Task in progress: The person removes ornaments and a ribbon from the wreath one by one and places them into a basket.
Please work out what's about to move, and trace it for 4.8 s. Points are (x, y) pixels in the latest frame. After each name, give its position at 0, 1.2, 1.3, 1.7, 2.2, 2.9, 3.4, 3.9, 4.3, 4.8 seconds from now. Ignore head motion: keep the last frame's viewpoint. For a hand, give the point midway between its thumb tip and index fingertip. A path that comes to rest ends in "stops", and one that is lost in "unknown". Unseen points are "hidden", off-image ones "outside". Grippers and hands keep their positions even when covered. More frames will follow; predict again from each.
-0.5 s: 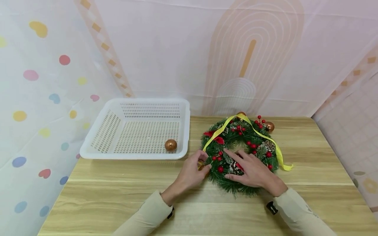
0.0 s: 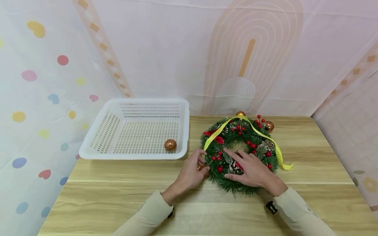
glittery gold ball ornament: (201, 167) (206, 169) (206, 169) (206, 169) (207, 168) (207, 167) (209, 167) (210, 168) (212, 170) (210, 167)
left hand: (200, 161) (200, 155) (201, 155) (200, 155) (200, 152) (202, 151) (203, 151) (204, 152) (206, 154) (202, 149)

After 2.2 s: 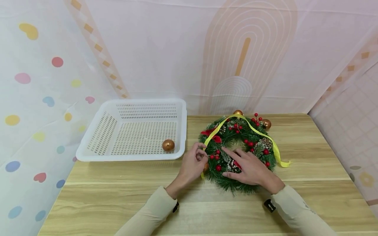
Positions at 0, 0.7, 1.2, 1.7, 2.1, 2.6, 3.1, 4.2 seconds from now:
glittery gold ball ornament: (205, 167) (206, 167) (207, 166) (208, 168) (210, 170) (208, 166) (194, 154) (169, 144)
left hand: (198, 152) (200, 150) (201, 150) (202, 151) (204, 153) (200, 149) (184, 137) (158, 128)

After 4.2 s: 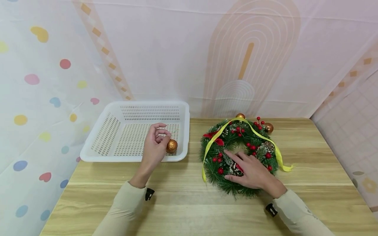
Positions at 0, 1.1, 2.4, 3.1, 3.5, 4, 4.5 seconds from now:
satin gold ball ornament: (240, 118) (240, 118) (235, 118) (234, 118) (234, 118) (233, 118) (225, 120)
left hand: (160, 130) (163, 129) (182, 134) stops
right hand: (216, 163) (216, 163) (219, 170) (205, 149) (203, 144) (201, 148) (199, 156)

